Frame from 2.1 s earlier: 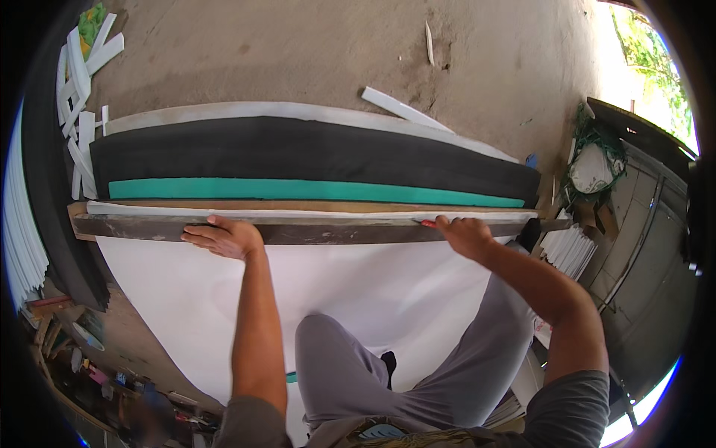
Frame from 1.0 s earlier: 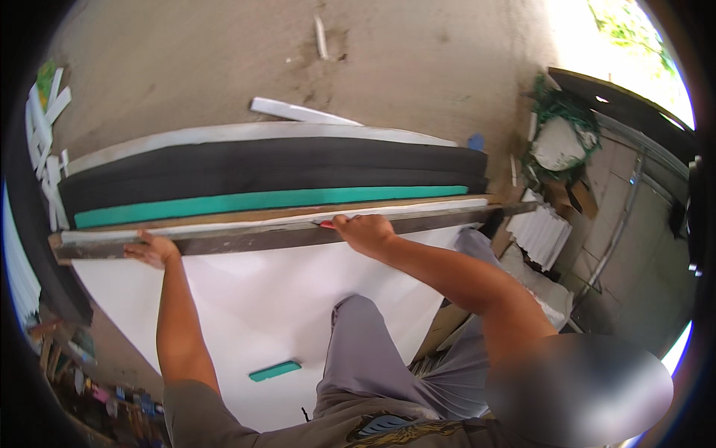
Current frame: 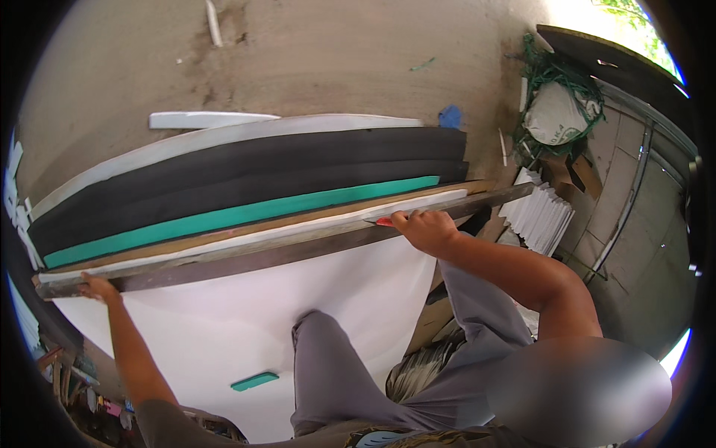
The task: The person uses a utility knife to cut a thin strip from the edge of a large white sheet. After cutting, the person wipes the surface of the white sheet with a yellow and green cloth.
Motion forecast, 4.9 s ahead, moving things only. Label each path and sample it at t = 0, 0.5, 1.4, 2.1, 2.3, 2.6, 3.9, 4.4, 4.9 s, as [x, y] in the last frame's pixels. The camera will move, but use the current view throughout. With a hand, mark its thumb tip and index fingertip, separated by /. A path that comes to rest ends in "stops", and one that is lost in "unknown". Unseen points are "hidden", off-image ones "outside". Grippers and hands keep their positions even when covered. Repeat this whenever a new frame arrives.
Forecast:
red utility knife: [385, 222] [459, 206] [426, 182] [219, 199] [224, 203] [231, 208] [138, 223] [133, 222] [123, 208]
long dark straightedge: [285, 252] [300, 262] [259, 240] [166, 245] [171, 249] [179, 254] [137, 264] [138, 262] [111, 252]
left hand: [80, 271]/[80, 287] [73, 279]/[74, 291] [100, 259]/[85, 253] [106, 244]/[95, 244] [110, 245]/[98, 244] [114, 247]/[102, 245] [82, 253]/[78, 250] [87, 252]/[79, 247] [73, 255]/[56, 252]
right hand: [412, 227]/[410, 216] [477, 211]/[474, 203] [433, 191]/[435, 179] [220, 209]/[228, 203] [225, 212]/[232, 206] [235, 216]/[239, 208] [135, 230]/[144, 228] [132, 230]/[139, 229] [122, 217]/[131, 215]

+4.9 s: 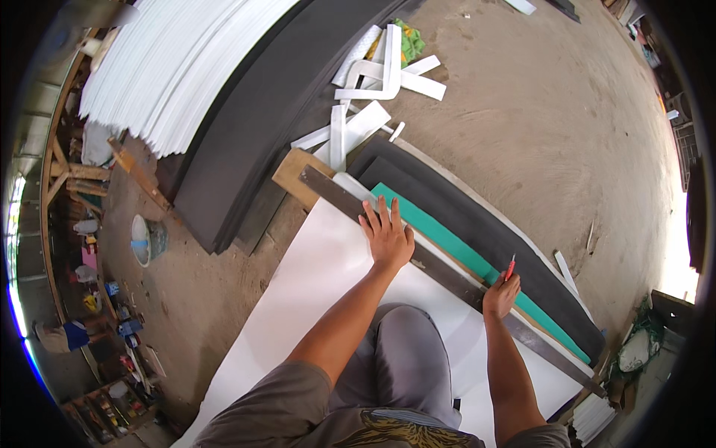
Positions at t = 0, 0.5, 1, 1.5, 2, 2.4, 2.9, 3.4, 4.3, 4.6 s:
red utility knife: [510, 270] [484, 268] [351, 169] [342, 168] [351, 190] [344, 184] [353, 172] [340, 206] [341, 208] [338, 203]
long dark straightedge: [441, 271] [408, 286] [380, 280] stops
large white sheet: [347, 308] [347, 308] [349, 288] [341, 290] [336, 300] stops
left hand: [406, 227]/[393, 199] [363, 217]/[339, 199] [327, 190]/[322, 193] [320, 189]/[318, 196] [317, 189]/[317, 198] [315, 188]/[319, 188] [318, 194]/[323, 179] stops
right hand: [502, 272]/[506, 277] [481, 278]/[484, 271] [342, 185]/[359, 181] [336, 181]/[355, 186] [360, 206]/[361, 189] [337, 190]/[360, 192] [351, 183]/[366, 176] [352, 218]/[352, 207] [355, 222]/[358, 210] [352, 214]/[356, 208]

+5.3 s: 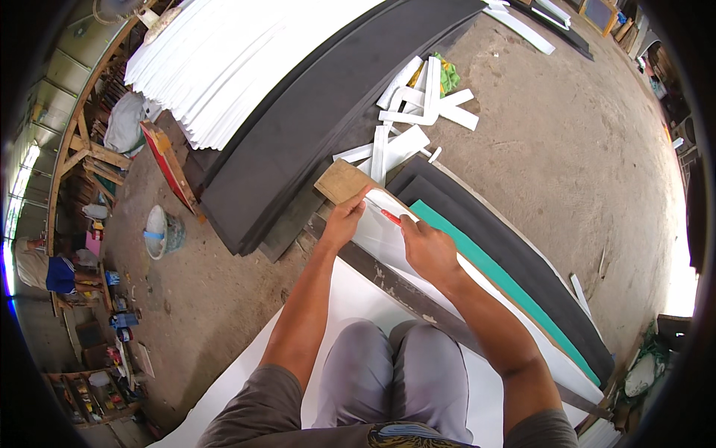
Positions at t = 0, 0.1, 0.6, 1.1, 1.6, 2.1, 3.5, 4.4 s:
red utility knife: [390, 217] [388, 213] [383, 209] [401, 224] [381, 210] [410, 228] [407, 224] [397, 217]
left hand: [364, 202]/[368, 187] [364, 203]/[369, 187] [363, 203]/[369, 187] [362, 203]/[356, 195] [362, 203]/[363, 204] [364, 206]/[363, 202] [365, 204]/[366, 196] [363, 203]/[365, 194]
right hand: [408, 232]/[409, 222] [402, 226]/[405, 219] [403, 228]/[400, 217] [421, 243]/[418, 226] [401, 229]/[398, 211] [425, 248]/[423, 227] [425, 242]/[422, 226] [415, 235]/[412, 221]

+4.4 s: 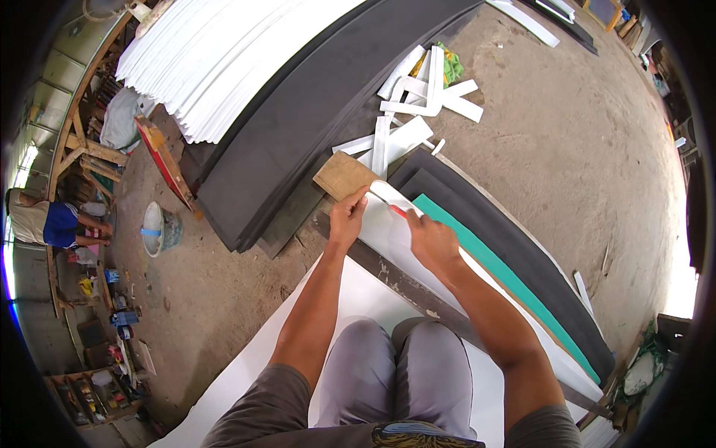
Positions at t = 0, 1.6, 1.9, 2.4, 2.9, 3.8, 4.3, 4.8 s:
red utility knife: [399, 212] [399, 215] [433, 235] [413, 220] [401, 212] [409, 217] [410, 215] [441, 239]
left hand: [364, 198]/[366, 188] [377, 191]/[372, 187] [381, 194]/[376, 189] [385, 211]/[381, 195] [385, 212]/[382, 196] [386, 217]/[387, 199] [386, 218]/[389, 201] [397, 227]/[396, 206]
right hand: [418, 230]/[415, 217] [418, 239]/[417, 218] [448, 253]/[447, 238] [432, 241]/[430, 225] [418, 230]/[417, 214] [427, 237]/[424, 221] [427, 233]/[426, 218] [457, 256]/[455, 243]

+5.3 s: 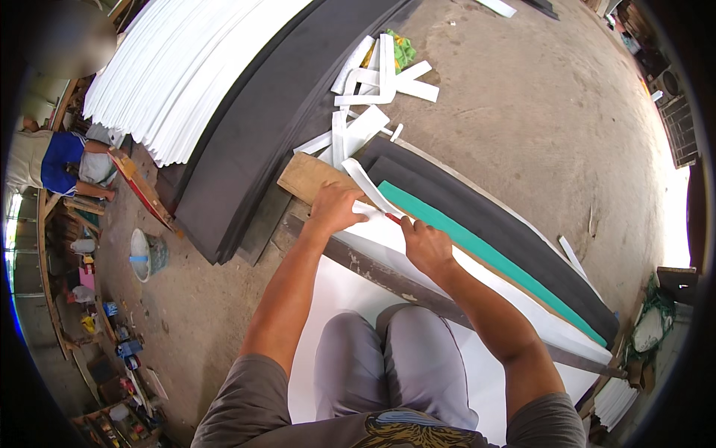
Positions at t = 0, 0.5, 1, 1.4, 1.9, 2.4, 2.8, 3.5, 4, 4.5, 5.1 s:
red utility knife: [394, 218] [438, 240] [452, 254] [461, 251] [459, 230] [404, 234] [401, 238] [397, 239] [389, 237] [420, 250] [399, 248]
large white sheet: [369, 299] [374, 300] [377, 302] [419, 341] [436, 347] [391, 334] [385, 335] [383, 334] [385, 336] [388, 340] [391, 342]
left hand: [362, 219]/[362, 197] [370, 220]/[362, 200] [385, 227]/[373, 211] [386, 225]/[375, 206] [380, 227]/[367, 208] [369, 231]/[360, 215] [371, 232]/[365, 215] [373, 234]/[369, 217] [372, 234]/[368, 217] [375, 229]/[365, 214] [378, 212]/[357, 217]
right hand: [413, 235]/[409, 221] [455, 255]/[453, 242] [462, 265]/[463, 258] [476, 262]/[475, 254] [469, 241]/[471, 239] [420, 252]/[418, 234] [419, 256]/[417, 238] [419, 267]/[410, 236] [413, 264]/[404, 235] [436, 275]/[434, 253] [419, 272]/[413, 247]

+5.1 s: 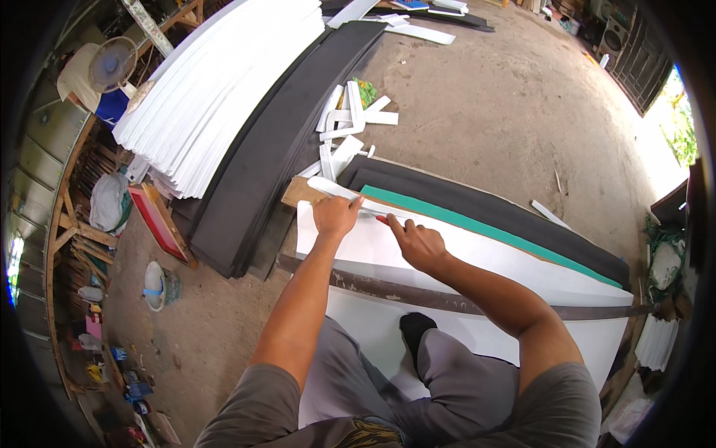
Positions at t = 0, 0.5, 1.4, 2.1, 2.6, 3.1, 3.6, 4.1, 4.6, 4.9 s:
red utility knife: [383, 220] [376, 217] [399, 225] [414, 225] [409, 226] [393, 222] [442, 231] [408, 227] [413, 225] [444, 233]
left hand: [362, 200]/[348, 210] [362, 202]/[346, 213] [372, 208]/[365, 209] [372, 208]/[366, 205] [381, 209]/[371, 213] [381, 206]/[369, 213] [387, 212]/[377, 209] [389, 222]/[383, 207] [390, 223]/[382, 208] [397, 229]/[389, 213]
right hand: [404, 238]/[393, 216] [395, 232]/[387, 213] [422, 242]/[409, 219] [432, 242]/[425, 221] [432, 244]/[419, 223] [415, 239]/[405, 218] [459, 248]/[449, 228] [431, 244]/[420, 224] [430, 244]/[425, 224] [462, 248]/[453, 230]

